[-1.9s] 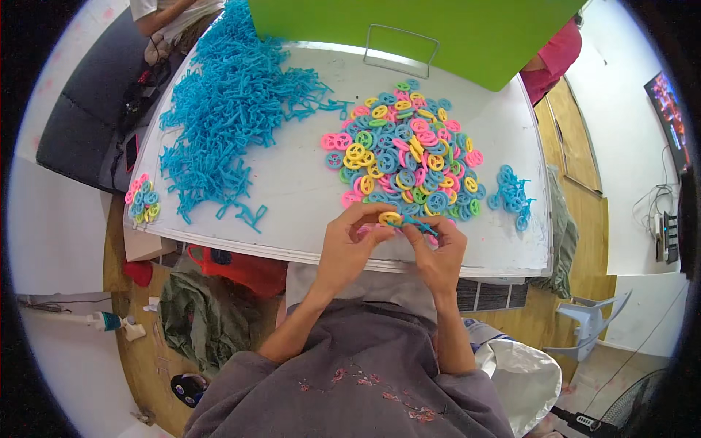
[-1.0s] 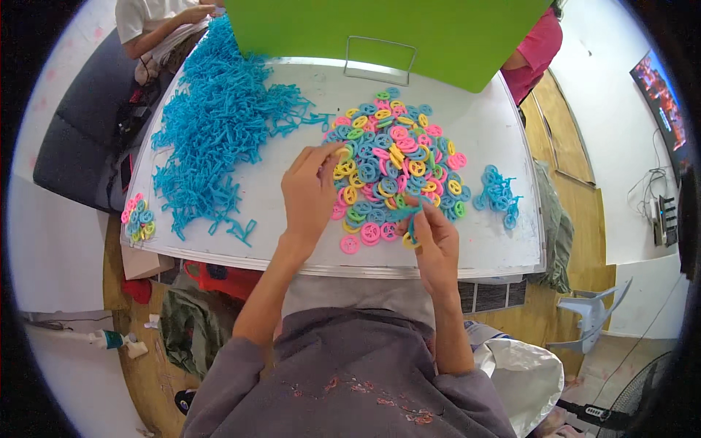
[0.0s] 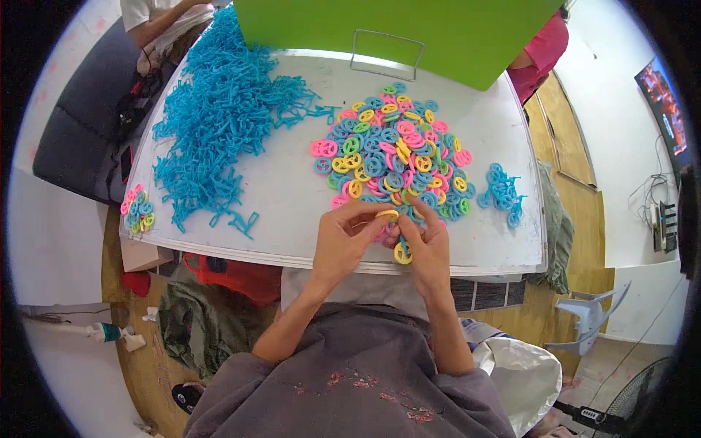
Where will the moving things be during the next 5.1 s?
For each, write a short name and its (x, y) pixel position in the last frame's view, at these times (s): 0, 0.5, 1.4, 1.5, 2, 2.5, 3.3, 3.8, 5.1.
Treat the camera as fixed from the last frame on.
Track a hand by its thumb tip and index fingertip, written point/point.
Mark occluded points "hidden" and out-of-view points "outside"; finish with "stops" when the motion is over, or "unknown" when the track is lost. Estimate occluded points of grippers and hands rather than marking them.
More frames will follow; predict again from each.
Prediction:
blue plastic toy bike frame: (403, 238) (398, 226) (393, 230) (394, 223) (382, 226) (378, 229) (380, 216) (390, 229) (509, 190)
yellow plastic wheel: (402, 254) (393, 245) (392, 249) (390, 246) (381, 245) (373, 248) (370, 227) (394, 251) (516, 205)
yellow plastic wheel: (387, 215) (382, 216) (381, 215) (379, 212) (375, 210) (372, 211) (364, 211) (373, 219) (500, 187)
blue plastic toy bike frame: (244, 223) (244, 223) (244, 223) (244, 223) (244, 223) (244, 223) (244, 223) (244, 223) (378, 233)
left hand: (383, 218)/(387, 204) (373, 215)/(379, 198) (372, 213)/(377, 199) (369, 211)/(373, 196) (365, 211)/(369, 195) (363, 215)/(366, 197) (357, 212)/(357, 199) (373, 219)/(374, 209) (355, 239)/(350, 213)
right hand: (402, 217)/(398, 207) (395, 224)/(398, 216) (392, 219)/(394, 216) (390, 220)/(392, 216) (390, 220)/(391, 210) (383, 221)/(385, 214) (381, 221)/(384, 207) (395, 243)/(396, 213) (407, 236)/(409, 215)

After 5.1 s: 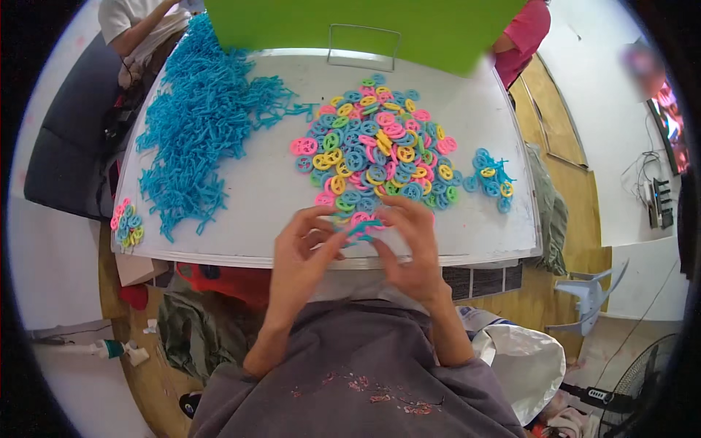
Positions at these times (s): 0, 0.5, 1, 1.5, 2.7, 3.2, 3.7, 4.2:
blue plastic toy bike frame: (363, 229) (404, 237) (381, 228) (381, 237) (371, 227) (371, 229) (375, 225) (395, 221)
pink plastic wheel: hidden hidden (351, 233) (354, 232) (353, 219) (355, 219) (355, 220) (392, 238)
left hand: (338, 237)/(331, 210) (334, 230)/(330, 213) (353, 235)/(355, 224) (357, 228)/(357, 224) (349, 217)/(351, 209) (345, 218)/(346, 211) (353, 218)/(353, 212) (341, 220)/(341, 201)
right hand: (391, 229)/(391, 208) (390, 245)/(392, 229) (381, 232)/(383, 211) (374, 232)/(373, 224) (363, 234)/(367, 216) (365, 229)/(364, 223) (374, 230)/(375, 215) (402, 226)/(400, 210)

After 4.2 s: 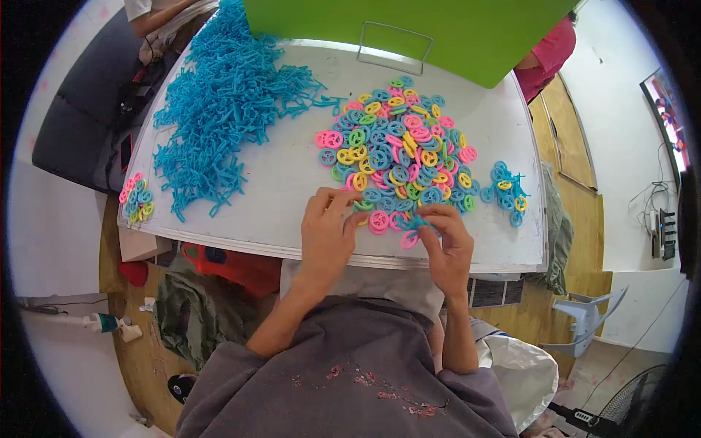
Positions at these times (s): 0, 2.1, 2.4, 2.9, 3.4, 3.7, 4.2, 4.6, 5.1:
blue plastic toy bike frame: (415, 222) (403, 224) (402, 226) (402, 226) (410, 219) (412, 218) (409, 223) (407, 219) (401, 228)
pink plastic wheel: (410, 239) (427, 236) (428, 235) (428, 235) (411, 239) (409, 242) (403, 248) (407, 238) (401, 244)
pink plastic wheel: hidden (380, 213) (379, 215) (378, 213) (388, 215) (391, 216) (393, 223) (384, 221) (381, 225)
left hand: (361, 216)/(363, 197) (373, 215)/(379, 198) (372, 215)/(378, 198) (372, 213)/(379, 200) (379, 221)/(387, 200) (381, 222)/(387, 200) (378, 231)/(388, 211) (374, 227)/(380, 205) (368, 225)/(375, 215)
right hand: (421, 228)/(420, 213) (406, 227)/(406, 217) (402, 232)/(402, 221) (403, 230)/(404, 221) (405, 227)/(405, 218) (407, 224)/(405, 216) (405, 227)/(398, 223) (402, 226)/(402, 216) (400, 234)/(399, 226)

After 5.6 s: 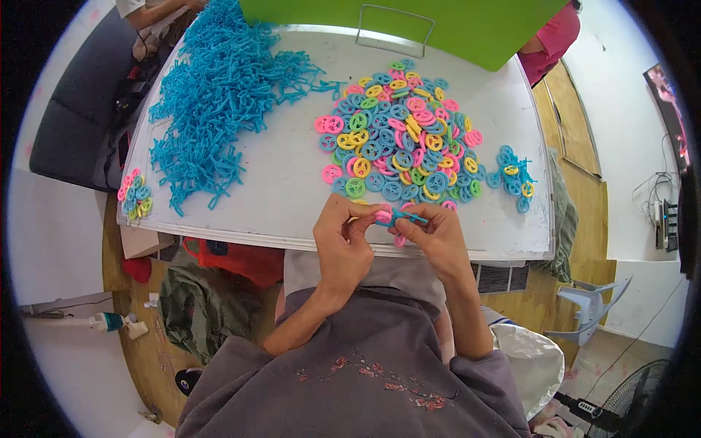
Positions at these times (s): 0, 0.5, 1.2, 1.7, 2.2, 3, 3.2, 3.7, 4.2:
blue plastic toy bike frame: (404, 216) (402, 216) (404, 217) (487, 195) hidden hidden hidden hidden hidden
pink plastic wheel: (401, 239) (398, 237) (432, 221) hidden hidden hidden hidden hidden hidden
pink plastic wheel: (383, 216) (382, 215) (381, 216) (465, 185) hidden hidden hidden hidden hidden
left hand: (363, 215)/(369, 210) (366, 215)/(366, 212) (371, 215)/(379, 208) (419, 226)/(406, 183) (475, 211)/(479, 172) (380, 314)/(388, 304) (280, 333)/(261, 317) (275, 305)/(262, 292) (349, 296)/(352, 278)
right hand: (397, 224)/(396, 214) (394, 223)/(395, 216) (404, 221)/(404, 210) (482, 201)/(479, 197) (543, 194)/(546, 193) (569, 232)/(574, 229) (535, 263)/(544, 262) (498, 258)/(503, 255) (450, 346)/(451, 343)

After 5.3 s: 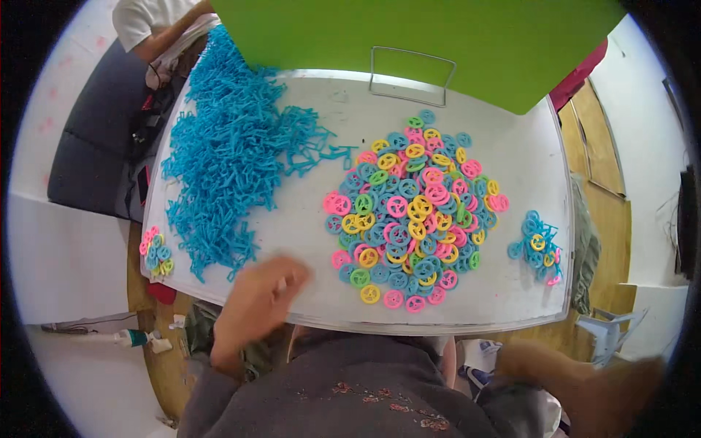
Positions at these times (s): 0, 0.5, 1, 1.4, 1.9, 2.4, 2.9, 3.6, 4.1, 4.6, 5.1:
blue plastic toy bike frame: (341, 153) (332, 150) (416, 192) (448, 182) (435, 203) (426, 198) (420, 205) (423, 197) (427, 194) (429, 197) (425, 219)
pink plastic wheel: hidden hidden hidden (398, 205) (407, 194) (400, 193) (395, 195) (408, 190) (408, 189) (408, 192) (414, 216)
left hand: (303, 283)/(305, 277) (333, 161)/(332, 148) (412, 211)/(416, 202) (403, 207)/(398, 193) (406, 188)/(407, 191) (404, 187)/(400, 181) (397, 189)/(393, 186) (403, 188)/(408, 176) (401, 190)/(407, 182) (399, 190)/(401, 184) (412, 200)/(416, 195)
right hand: (542, 387)/(556, 380) (584, 385)/(620, 353) (431, 200)/(426, 186) (455, 187)/(456, 173) (432, 207)/(432, 189) (426, 203)/(423, 192) (415, 211)/(415, 199) (419, 200)/(424, 190) (421, 199)/(419, 194) (425, 200)/(428, 191) (429, 230)/(422, 201)

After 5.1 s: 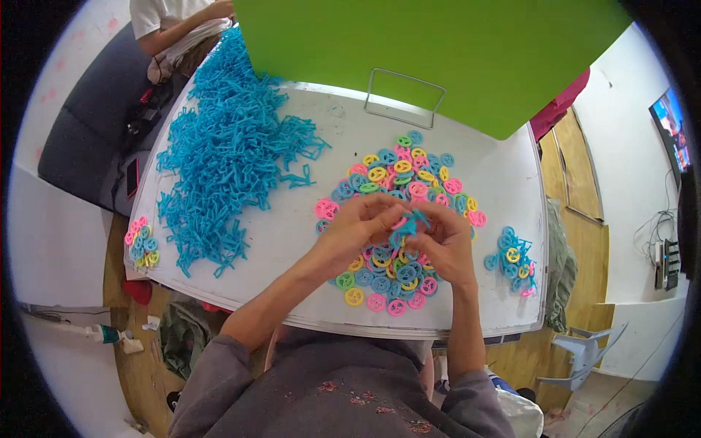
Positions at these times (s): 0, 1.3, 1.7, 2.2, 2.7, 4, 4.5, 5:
blue plastic toy bike frame: (407, 226) (405, 218) (420, 206) (423, 206) (423, 205) (510, 251) (516, 251) (516, 251)
pink plastic wheel: hidden (383, 205) (395, 205) (397, 203) (396, 202) (506, 240) stops
blue plastic toy bike frame: (299, 177) (299, 177) (299, 177) (299, 177) (299, 177) (306, 180) (342, 196) (390, 218)
left hand: (397, 207)/(400, 204) (384, 202)/(381, 200) (388, 201)/(386, 199) (388, 200)/(384, 199) (385, 201)/(387, 198) (302, 197)/(306, 181) (369, 216)/(372, 212) (379, 212)/(386, 202)
right hand: (411, 235)/(406, 208) (412, 222)/(409, 209) (412, 210)/(412, 201) (412, 210)/(412, 201) (414, 209)/(415, 201) (518, 241)/(523, 237) (390, 235)/(385, 206) (391, 225)/(391, 187)

